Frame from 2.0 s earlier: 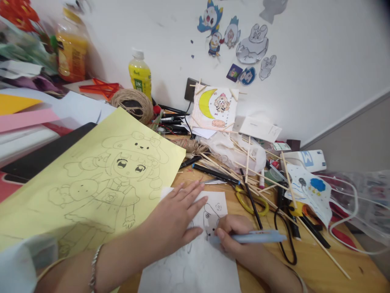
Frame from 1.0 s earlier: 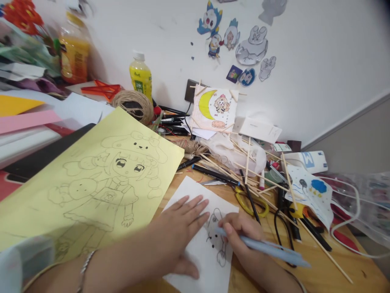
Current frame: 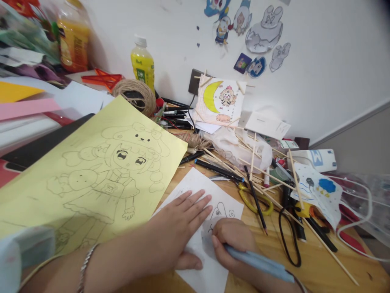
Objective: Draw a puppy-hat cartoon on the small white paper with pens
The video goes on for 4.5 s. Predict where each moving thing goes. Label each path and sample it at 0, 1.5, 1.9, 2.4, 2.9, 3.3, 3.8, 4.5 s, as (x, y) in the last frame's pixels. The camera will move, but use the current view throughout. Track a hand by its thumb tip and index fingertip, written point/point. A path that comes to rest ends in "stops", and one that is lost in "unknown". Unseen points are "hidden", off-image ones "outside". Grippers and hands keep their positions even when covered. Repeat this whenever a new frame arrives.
light blue pen: (250, 259) (251, 247) (251, 243) (251, 241) (251, 238) (252, 237) (252, 237) (261, 229)
right hand: (214, 231)/(221, 253) (219, 223)/(224, 243) (220, 221)/(224, 240) (220, 219)/(224, 237) (222, 216)/(226, 236) (221, 214)/(224, 233) (221, 214)/(224, 231) (232, 205)/(235, 223)

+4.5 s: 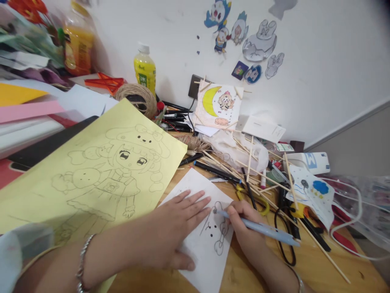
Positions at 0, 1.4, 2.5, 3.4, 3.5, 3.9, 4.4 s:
light blue pen: (257, 228) (241, 247) (241, 240) (243, 239) (243, 239) (246, 238) (248, 239)
small white paper with puppy-hat drawing: (191, 232) (193, 217) stops
left hand: (194, 269)/(212, 211) (199, 257)/(207, 203) (201, 257)/(207, 203) unknown
right hand: (229, 206)/(232, 223) (209, 233)/(218, 251) (211, 231)/(223, 249) (214, 229)/(227, 248) (215, 228)/(228, 248) (216, 227)/(229, 248) (218, 228)/(229, 249)

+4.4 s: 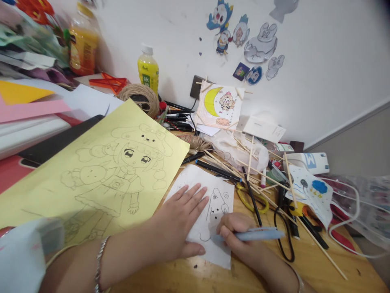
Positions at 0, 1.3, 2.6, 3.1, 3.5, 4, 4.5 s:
light blue pen: (249, 235) (265, 213) (267, 206) (264, 204) (249, 202) (245, 204) (244, 204)
small white paper with puppy-hat drawing: (196, 214) (192, 211) (191, 213) (189, 218) (196, 228) (198, 232) (198, 233)
left hand: (202, 252)/(208, 201) (197, 236)/(207, 204) (189, 223)/(202, 202) (187, 235)/(209, 218) (187, 241)/(207, 220) (192, 247)/(210, 224) (194, 248)/(211, 223)
right hand: (219, 224)/(230, 244) (245, 195)/(246, 214) (247, 190)/(248, 206) (244, 189)/(245, 205) (229, 191)/(234, 208) (227, 194)/(232, 210) (228, 194)/(231, 210)

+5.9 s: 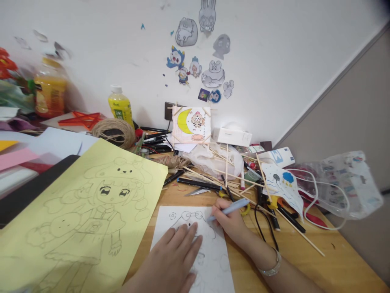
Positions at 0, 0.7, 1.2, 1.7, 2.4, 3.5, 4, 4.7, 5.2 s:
left hand: (186, 273)/(200, 241) (186, 270)/(201, 240) (185, 270)/(200, 239) (188, 263)/(199, 235) (187, 264)/(198, 235) (200, 266)/(199, 235) (202, 263)/(199, 235) (200, 265)/(199, 235) (191, 264)/(200, 236)
right hand: (213, 208)/(219, 219) (213, 209)/(222, 219) (215, 205)/(219, 218) (207, 212)/(214, 225) (207, 213)/(214, 225) (210, 212)/(216, 226) (210, 213)/(218, 225) (208, 214)/(220, 225) (214, 206)/(222, 220)

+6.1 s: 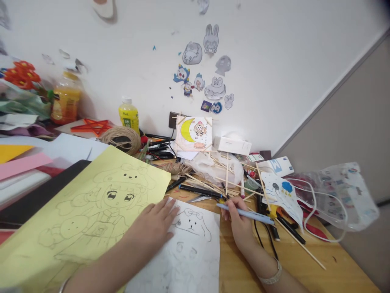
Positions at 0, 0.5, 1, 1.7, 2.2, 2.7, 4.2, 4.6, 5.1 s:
light blue pen: (245, 213) (243, 219) (242, 226) (235, 221) (236, 227) (233, 226) stops
small white paper with puppy-hat drawing: (181, 252) (186, 246) (194, 245) (194, 250) (194, 254) stops
left hand: (170, 229)/(179, 211) (171, 219)/(171, 211) (165, 218)/(177, 208) (200, 283)/(209, 264) outside/(213, 277) outside/(214, 276) outside/(215, 276) outside/(215, 277) outside/(215, 277)
right hand: (228, 200)/(227, 211) (223, 203)/(224, 208) (221, 207)/(220, 211) (209, 213)/(213, 216) (208, 220)/(211, 222) (208, 222)/(218, 232) stops

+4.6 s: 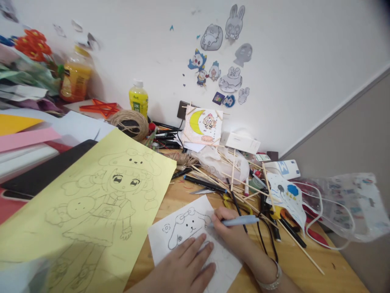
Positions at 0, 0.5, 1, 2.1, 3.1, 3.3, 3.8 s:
left hand: (203, 285)/(215, 268) (204, 286)/(215, 267) (204, 286)/(216, 267) (204, 287)/(215, 267) (204, 290)/(215, 268) (204, 285)/(214, 267) (201, 277)/(213, 267)

